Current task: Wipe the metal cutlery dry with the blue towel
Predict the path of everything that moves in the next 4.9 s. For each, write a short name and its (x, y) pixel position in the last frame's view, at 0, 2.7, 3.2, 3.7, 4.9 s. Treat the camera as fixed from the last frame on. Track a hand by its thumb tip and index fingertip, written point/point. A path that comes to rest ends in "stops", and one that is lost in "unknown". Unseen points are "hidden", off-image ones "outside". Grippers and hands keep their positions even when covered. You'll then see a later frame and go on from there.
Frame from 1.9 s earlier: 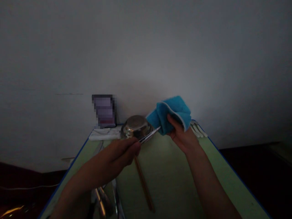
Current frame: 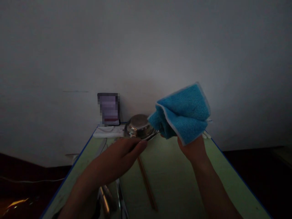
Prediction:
blue towel: (182, 113) (163, 125) (165, 120) (170, 115) (151, 146)
round-bowled metal spoon: (156, 134) hidden (151, 140) (152, 135) (137, 119)
left hand: (148, 143)/(145, 155) (146, 147)/(141, 164) (146, 148)/(142, 160) (143, 146)/(143, 155) (139, 131)/(137, 142)
right hand: (170, 126)/(168, 114) (157, 135)/(151, 120) (162, 126)/(158, 119) (163, 122)/(160, 111) (154, 141)/(151, 131)

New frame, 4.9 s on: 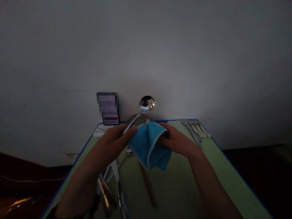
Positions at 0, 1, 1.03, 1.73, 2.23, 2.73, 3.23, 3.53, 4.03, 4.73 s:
blue towel: (151, 145) (164, 147) (163, 147) (152, 146) (149, 136) (155, 137) (154, 137) (153, 134) (152, 139) (153, 141)
round-bowled metal spoon: (136, 117) (129, 111) (129, 112) (126, 110) (128, 112) (126, 110) (123, 110) (123, 109) (125, 109) (129, 111)
left hand: (138, 130)/(136, 140) (142, 138)/(142, 132) (142, 138)/(142, 132) (138, 133)/(132, 133) (142, 131)/(132, 133) (140, 132)/(134, 135) (139, 129)/(125, 134) (139, 130)/(126, 133) (140, 131)/(132, 130) (141, 133)/(135, 131)

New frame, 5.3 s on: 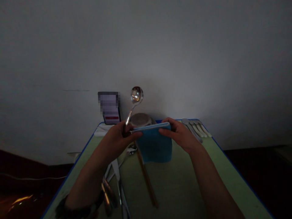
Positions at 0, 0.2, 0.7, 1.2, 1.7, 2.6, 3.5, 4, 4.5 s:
blue towel: (154, 142) (155, 142) (159, 143) (173, 130) (173, 120) (159, 127) (159, 123) (157, 122) (159, 120)
round-bowled metal spoon: (131, 112) (131, 112) (130, 112) (147, 129) (151, 135) (147, 133) (146, 129) (143, 129) (149, 132)
left hand: (141, 133)/(132, 135) (141, 132)/(134, 135) (142, 130)/(133, 136) (142, 134)/(141, 145) (142, 140)/(143, 147) (143, 135)/(144, 141) (143, 136)/(143, 141) (147, 136)/(148, 142) (148, 135)/(147, 142)
right hand: (160, 130)/(162, 128) (161, 129)/(162, 128) (161, 136)/(158, 135) (177, 114)/(174, 114) (180, 111)/(175, 109) (165, 122)/(161, 118) (177, 112)/(168, 117) (161, 120)/(165, 122) (163, 117)/(163, 127)

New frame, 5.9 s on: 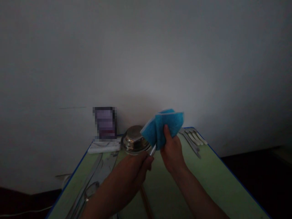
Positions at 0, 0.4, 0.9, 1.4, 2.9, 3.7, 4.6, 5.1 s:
blue towel: (162, 128) (156, 131) (171, 123) (164, 128) (176, 124) (172, 126) (172, 125) (169, 127)
round-bowled metal spoon: (153, 150) (148, 154) (154, 145) (150, 145) (153, 140) (151, 144) (152, 148) (151, 155)
left hand: (151, 159)/(150, 169) (148, 160)/(148, 167) (140, 161)/(139, 171) (146, 156)/(142, 168) (133, 155)/(134, 146) (113, 142)/(113, 143) (127, 169)/(133, 148) (128, 192)/(137, 184)
right hand: (165, 126)/(160, 135) (160, 130)/(153, 132) (172, 123)/(168, 122) (165, 127)/(160, 128) (175, 123)/(171, 129) (170, 127)/(168, 130) (172, 125)/(168, 128) (170, 126)/(164, 129)

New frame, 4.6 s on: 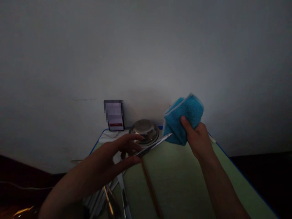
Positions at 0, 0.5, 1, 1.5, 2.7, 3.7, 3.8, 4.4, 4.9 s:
blue towel: (182, 119) (179, 121) (180, 121) (182, 120) (166, 125) (161, 128) (162, 128) (167, 125) (170, 126)
round-bowled metal spoon: (162, 140) (161, 146) (161, 144) (163, 145) (158, 149) (163, 128) (163, 128) (160, 149) (157, 145)
left hand: (138, 157)/(143, 138) (140, 178)/(149, 171) (137, 169)/(133, 161) (142, 172)/(137, 165) (153, 167)/(148, 166) (154, 149)/(153, 158) (155, 148)/(153, 158) (156, 163)/(149, 175) (155, 158)/(150, 168)
right hand: (183, 118)/(177, 122) (180, 120)/(173, 123) (180, 120)/(174, 122) (182, 119)/(176, 117) (167, 125)/(165, 132) (159, 130)/(159, 142) (161, 130)/(161, 143) (172, 123)/(167, 123) (171, 124)/(168, 120)

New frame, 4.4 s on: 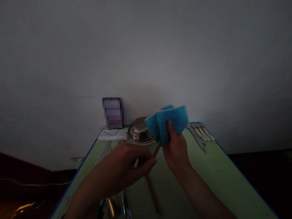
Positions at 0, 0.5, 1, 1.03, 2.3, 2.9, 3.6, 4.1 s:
blue towel: (166, 123) (169, 123) (171, 125) (169, 127) (165, 126) (156, 164) (161, 154) (172, 146)
round-bowled metal spoon: (158, 147) (156, 143) (150, 143) (149, 144) (147, 136) (149, 146) (154, 143) (153, 146)
left hand: (154, 161)/(147, 172) (153, 156)/(148, 165) (143, 156)/(143, 162) (142, 155)/(142, 162) (136, 143)/(134, 151) (138, 157)/(130, 168) (142, 151)/(142, 159) (139, 152)/(136, 162)
right hand: (171, 121)/(166, 121) (170, 121)/(167, 118) (169, 125)/(165, 119) (168, 127)/(164, 120) (164, 126)/(157, 127) (152, 163)/(155, 164) (160, 150)/(163, 155) (170, 143)/(169, 144)

